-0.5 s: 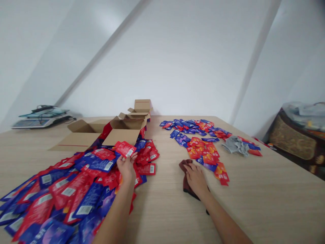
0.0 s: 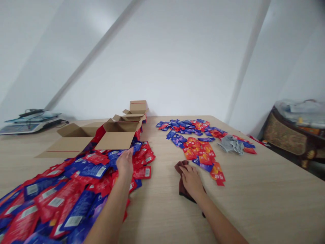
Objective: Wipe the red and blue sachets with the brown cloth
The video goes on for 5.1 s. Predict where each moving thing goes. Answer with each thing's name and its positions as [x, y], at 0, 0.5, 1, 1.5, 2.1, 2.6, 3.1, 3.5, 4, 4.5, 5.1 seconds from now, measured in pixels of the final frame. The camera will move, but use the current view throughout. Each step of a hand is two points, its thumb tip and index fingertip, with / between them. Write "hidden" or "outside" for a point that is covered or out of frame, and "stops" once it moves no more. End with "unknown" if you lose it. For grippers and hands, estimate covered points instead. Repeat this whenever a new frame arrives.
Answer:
brown cloth: [184, 180] [195, 173] [184, 179] [177, 181] [172, 191] [192, 178] [172, 190] [184, 178] [177, 187] [185, 180] [181, 182]
red sachet: hidden [188, 149] [173, 176] [171, 181] [182, 175] [174, 169] [179, 171] [179, 175] [176, 175] [172, 176] [122, 149]
left hand: [133, 149]/[133, 149] [195, 161]/[198, 156] [171, 178]/[174, 174] [175, 180]/[174, 175] [171, 177]/[172, 176] [167, 170]/[167, 169] [172, 179]/[175, 172] [175, 180]/[176, 177] [172, 188]/[170, 192] [170, 181]/[170, 184] [126, 155]/[125, 160]
right hand: [184, 174]/[180, 167] [201, 164]/[199, 157] [185, 171]/[180, 165] [178, 177]/[172, 168] [175, 182]/[169, 171] [195, 168]/[193, 160] [173, 183]/[168, 172] [186, 172]/[183, 163] [178, 178]/[174, 169] [186, 173]/[182, 164] [182, 176]/[177, 169]

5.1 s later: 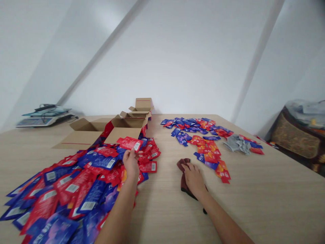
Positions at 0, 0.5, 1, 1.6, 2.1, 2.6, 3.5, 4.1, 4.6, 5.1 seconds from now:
brown cloth: [186, 178] [185, 177] [188, 175] [190, 175] [187, 180] [186, 180] [184, 179] [187, 182] [191, 176] [191, 173]
red sachet: [130, 144] [112, 144] stops
blue sachet: [183, 138] [183, 138] [184, 136] [182, 174] [200, 171] [197, 169] [190, 165] [180, 175] [182, 167] hidden
left hand: [135, 149]/[134, 154] [161, 145]/[162, 147] [188, 149]/[188, 145] [172, 172]/[174, 172] [186, 172]/[186, 170] [184, 172]/[182, 169] [180, 168]/[180, 177] [180, 171]/[177, 178] [179, 168]/[178, 174] unknown
right hand: [187, 172]/[182, 165] [185, 171]/[182, 164] [190, 169]/[185, 162] [190, 169]/[187, 162] [187, 173]/[182, 166] [189, 172]/[182, 164] [186, 172]/[179, 164] [191, 174]/[184, 166] [193, 172]/[187, 164] [192, 168]/[187, 159]

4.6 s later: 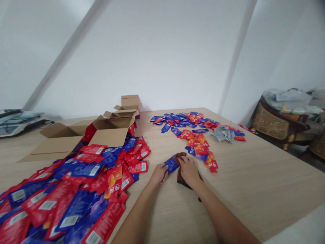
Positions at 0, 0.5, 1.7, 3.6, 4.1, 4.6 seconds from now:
brown cloth: [182, 171] [181, 168] [181, 172] hidden [173, 161] [174, 154]
blue sachet: [172, 164] hidden [80, 154] hidden hidden hidden
bunch of red and blue sachets: hidden hidden hidden [175, 130] [179, 137] [177, 138]
right hand: [183, 167]/[177, 160] [182, 164]/[177, 156] [181, 166]/[175, 160] [172, 127]/[175, 124] [175, 133]/[178, 132] [201, 123]/[204, 122]

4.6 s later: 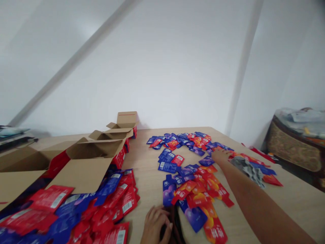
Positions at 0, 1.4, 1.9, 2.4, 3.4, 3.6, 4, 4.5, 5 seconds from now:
brown cloth: [174, 225] [174, 225] [174, 225] [174, 225] [174, 225] [174, 225] [174, 225] [174, 225] outside
bunch of red and blue sachets: [219, 150] [224, 152] [212, 163] hidden [218, 207] stops
left hand: [170, 225]/[171, 228] [169, 224]/[170, 226] [171, 224]/[172, 228] [171, 224]/[172, 232] [169, 226]/[172, 235] [169, 226]/[172, 233] [173, 227]/[174, 228] [171, 225]/[173, 234] [158, 218]/[163, 211]

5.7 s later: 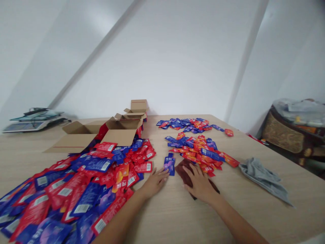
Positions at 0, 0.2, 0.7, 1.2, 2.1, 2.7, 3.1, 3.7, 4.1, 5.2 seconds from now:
brown cloth: [189, 175] [187, 169] [178, 166] [190, 163] [182, 169] [171, 190] [179, 168] [184, 174] [185, 164] [169, 181]
blue sachet: [170, 165] [170, 167] [169, 172] [172, 165] [169, 172] [168, 167] [168, 171] [168, 164] [174, 167] hidden
left hand: [166, 178]/[171, 174] [167, 171]/[168, 169] [172, 173]/[171, 164] [173, 171]/[172, 162] [167, 171]/[171, 167] [164, 165]/[167, 164] [164, 162]/[171, 162] [169, 168]/[171, 160] [172, 176]/[173, 160] unknown
right hand: [188, 180]/[186, 168] [193, 175]/[185, 165] [177, 171]/[170, 168] [193, 161]/[185, 159] [180, 170]/[174, 161] [173, 187]/[163, 191] [177, 171]/[171, 160] [189, 173]/[178, 171] [184, 165]/[178, 156] [169, 184]/[159, 184]

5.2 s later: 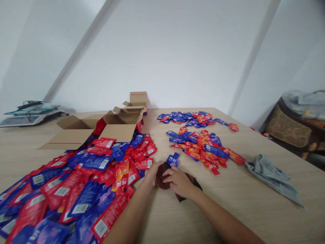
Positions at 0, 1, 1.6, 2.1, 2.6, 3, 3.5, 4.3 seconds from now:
brown cloth: [172, 180] [175, 187] [179, 183] [170, 178] [183, 163] [175, 174] [196, 159] [187, 164]
red sachet: hidden [177, 147] [182, 147] [177, 163] [171, 169] [177, 162] [178, 170] [173, 170]
right hand: [172, 184]/[161, 184] [182, 188]/[170, 190] [186, 183]/[175, 183] [171, 177]/[164, 165] [185, 162]/[180, 154] [175, 177]/[168, 174] [191, 160]/[186, 155] [187, 164]/[182, 156]

